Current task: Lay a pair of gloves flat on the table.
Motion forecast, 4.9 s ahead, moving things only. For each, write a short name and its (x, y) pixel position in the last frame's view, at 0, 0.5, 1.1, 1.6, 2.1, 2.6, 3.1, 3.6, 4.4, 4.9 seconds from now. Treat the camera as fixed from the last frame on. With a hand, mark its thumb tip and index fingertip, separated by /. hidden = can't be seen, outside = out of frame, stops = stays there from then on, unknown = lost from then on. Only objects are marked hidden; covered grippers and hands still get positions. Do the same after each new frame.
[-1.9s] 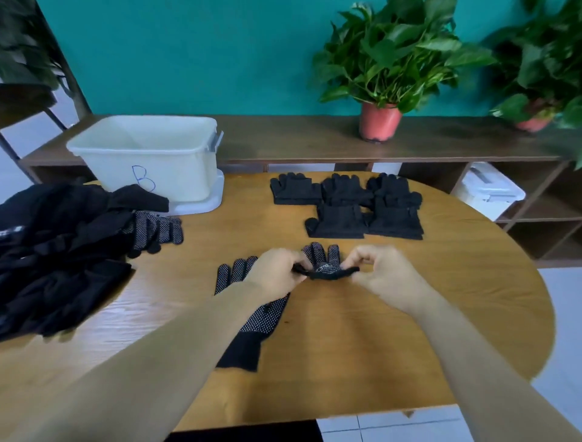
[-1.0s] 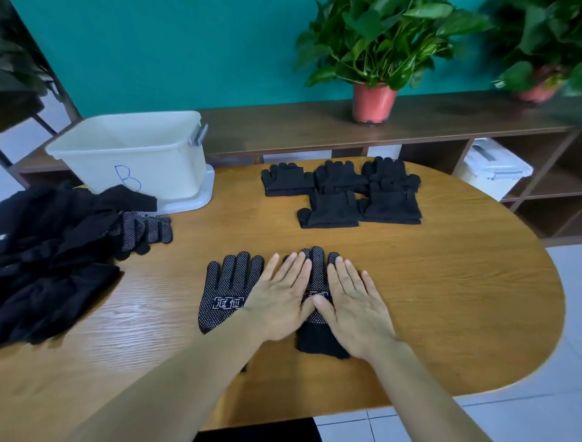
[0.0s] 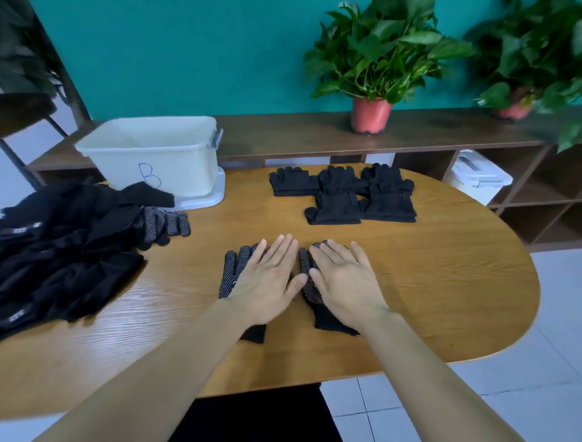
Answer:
black dotted glove: (162, 225) (162, 225) (162, 225) (167, 224) (163, 278) (176, 284) (192, 250) (228, 249) (213, 273) (191, 223)
left hand: (307, 274)/(296, 236) (171, 243)/(177, 212) (153, 226)/(153, 211) (153, 227)/(157, 223) (133, 266)/(137, 272) (156, 262)/(154, 255) (165, 219)/(170, 219) (197, 216)/(191, 214) (200, 237)/(211, 225) (156, 195)/(164, 202)
right hand: (313, 266)/(314, 250) (220, 242)/(221, 224) (179, 231)/(185, 221) (185, 226)/(189, 230) (181, 265)/(193, 273) (165, 263)/(173, 254) (190, 221)/(207, 224) (219, 223)/(245, 234) (213, 233)/(209, 241) (198, 197)/(205, 210)

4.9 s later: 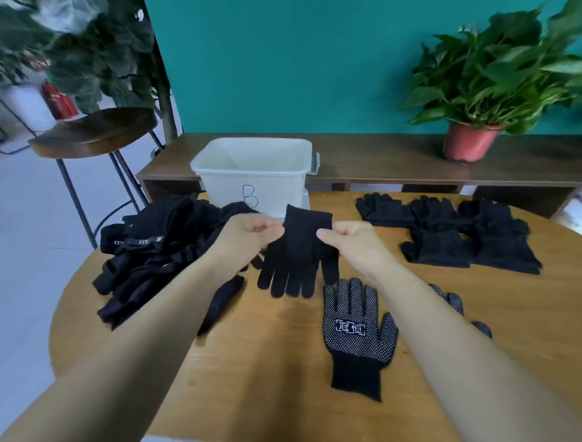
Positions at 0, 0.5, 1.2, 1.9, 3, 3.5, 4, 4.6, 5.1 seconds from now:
black dotted glove: (298, 252) (282, 320) (276, 327) stops
black dotted glove: (248, 246) (248, 246) (248, 246) (248, 246) (225, 236) (244, 223) (309, 244) (352, 266) (398, 287)
left hand: (280, 227)/(287, 234) (254, 324)/(267, 332) (272, 364)/(266, 305) (243, 294)/(234, 257) (216, 245)/(212, 243) (223, 193)/(226, 200) (301, 220)/(301, 207) (339, 236)/(339, 246) (383, 265)/(372, 266)
right hand: (319, 232)/(331, 249) (291, 341)/(278, 329) (278, 350)/(284, 304) (273, 286)/(274, 264) (231, 219)/(225, 223) (276, 206)/(277, 225) (315, 206)/(315, 226) (354, 234)/(358, 254) (414, 248)/(412, 264)

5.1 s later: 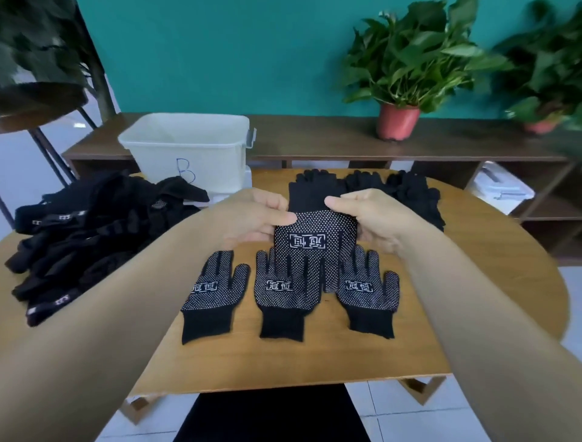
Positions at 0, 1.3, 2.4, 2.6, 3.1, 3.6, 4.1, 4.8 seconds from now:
black dotted glove: (366, 293) (366, 293) (366, 293) (366, 293) hidden hidden hidden (364, 309)
black dotted glove: (312, 239) (382, 239) (368, 284) (367, 285) (369, 286) (364, 289) (364, 289) (370, 293)
left hand: (295, 218)/(291, 223) (360, 249)/(363, 250) (345, 296)/(348, 296) (345, 296)/(346, 300) (329, 274)/(344, 271) (355, 272)/(348, 244) (352, 311)/(342, 271) (363, 319)/(365, 308)
right hand: (322, 201)/(321, 216) (389, 245)/(415, 259) (392, 333)/(374, 308) (394, 336)/(374, 309) (399, 292)/(383, 284) (367, 271)/(370, 248) (370, 305)/(373, 272) (378, 335)/(369, 298)

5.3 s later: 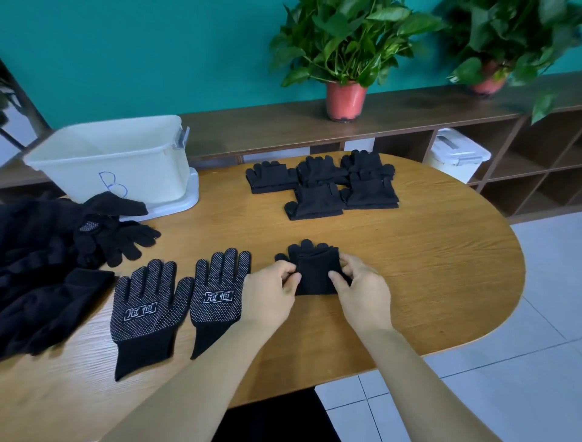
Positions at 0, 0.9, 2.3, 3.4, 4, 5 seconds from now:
black dotted glove: (314, 269) (247, 207) stops
black dotted glove: (105, 210) (105, 210) (105, 210) (105, 210) (111, 204) (107, 239)
left hand: (298, 269)/(295, 262) (317, 289)/(310, 254) (225, 209)/(220, 187) (62, 257)/(82, 222) (97, 215)/(100, 211) (76, 194)/(97, 212)
right hand: (332, 268)/(340, 247) (321, 278)/(317, 250) (258, 218)/(251, 202) (103, 234)/(104, 219) (149, 230)/(144, 219) (96, 207)/(106, 211)

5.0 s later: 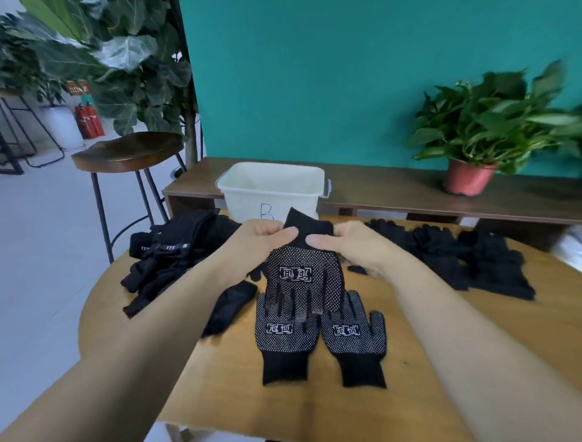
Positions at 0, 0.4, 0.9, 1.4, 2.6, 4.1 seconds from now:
black dotted glove: (302, 266) (338, 293) (349, 259) (352, 276) (355, 334) (348, 337)
left hand: (298, 229)/(298, 244) (331, 252)/(321, 274) (337, 240)/(341, 248) (340, 272)/(338, 283) (332, 356)/(340, 357) (364, 372)/(339, 299)
right hand: (306, 241)/(307, 245) (344, 259)/(341, 268) (354, 231)/(353, 239) (359, 266)/(383, 278) (383, 371)/(366, 356) (345, 324)/(350, 294)

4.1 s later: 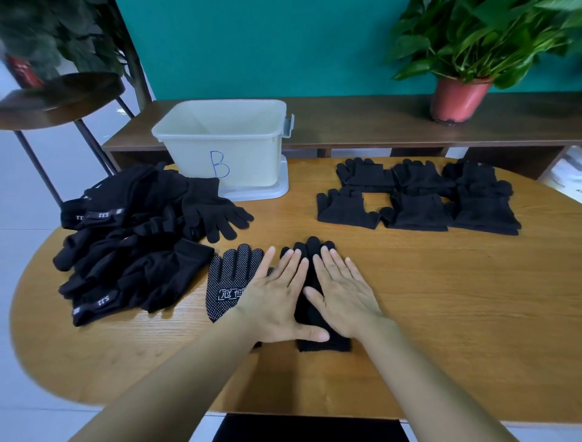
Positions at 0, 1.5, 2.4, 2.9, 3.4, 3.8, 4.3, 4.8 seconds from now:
black dotted glove: (311, 296) (322, 286) (322, 281) (321, 272) (344, 237) (358, 158) (347, 212) (347, 212)
black dotted glove: hidden (321, 291) (320, 281) (320, 276) (342, 242) (357, 163) hidden hidden
left hand: (327, 333)/(303, 255) (309, 286)/(294, 259) (324, 308)/(319, 269) (320, 306)/(315, 283) (344, 217)/(335, 217) (339, 155)/(354, 141) (310, 234)/(334, 210) (330, 217)/(338, 190)
right hand: (307, 283)/(316, 248) (345, 286)/(349, 270) (336, 319)/(335, 273) (344, 329)/(336, 295) (367, 223)/(355, 228) (376, 155)/(368, 144) (369, 217)/(365, 206) (367, 211)/(361, 177)

